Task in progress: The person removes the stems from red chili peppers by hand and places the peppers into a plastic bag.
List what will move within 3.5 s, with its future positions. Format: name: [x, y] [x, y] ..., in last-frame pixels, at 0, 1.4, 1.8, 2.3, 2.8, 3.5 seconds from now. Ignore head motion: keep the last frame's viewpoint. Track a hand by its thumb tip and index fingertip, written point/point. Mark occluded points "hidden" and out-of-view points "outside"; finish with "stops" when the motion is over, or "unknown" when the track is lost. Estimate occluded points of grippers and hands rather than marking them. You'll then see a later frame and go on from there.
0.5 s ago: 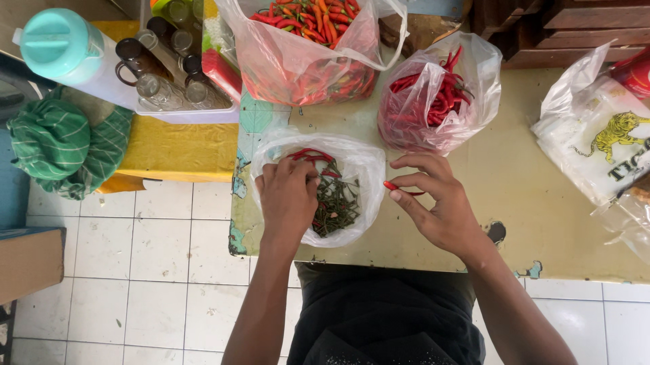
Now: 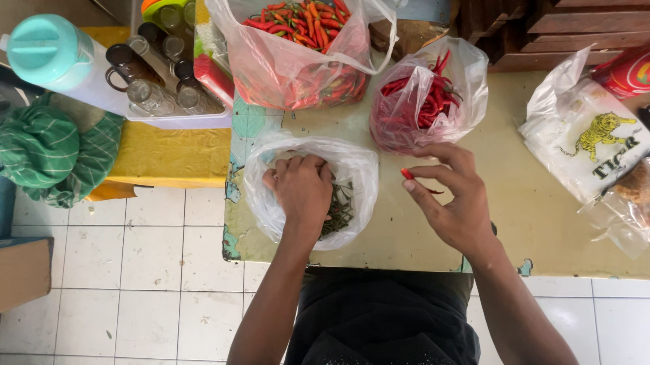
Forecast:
long red chili pepper: [418, 184] [385, 196] [384, 202] [392, 206] [455, 135] hidden
left hand: [328, 166]/[321, 165] [361, 191]/[358, 188] [363, 198]/[360, 194] [354, 193]/[358, 193] [327, 192]/[319, 179] [296, 181]/[295, 174]
right hand: [407, 184]/[409, 173] [377, 200]/[377, 186] [377, 210]/[379, 195] [385, 216]/[380, 206] [449, 120]/[459, 108] [452, 84]/[445, 70]

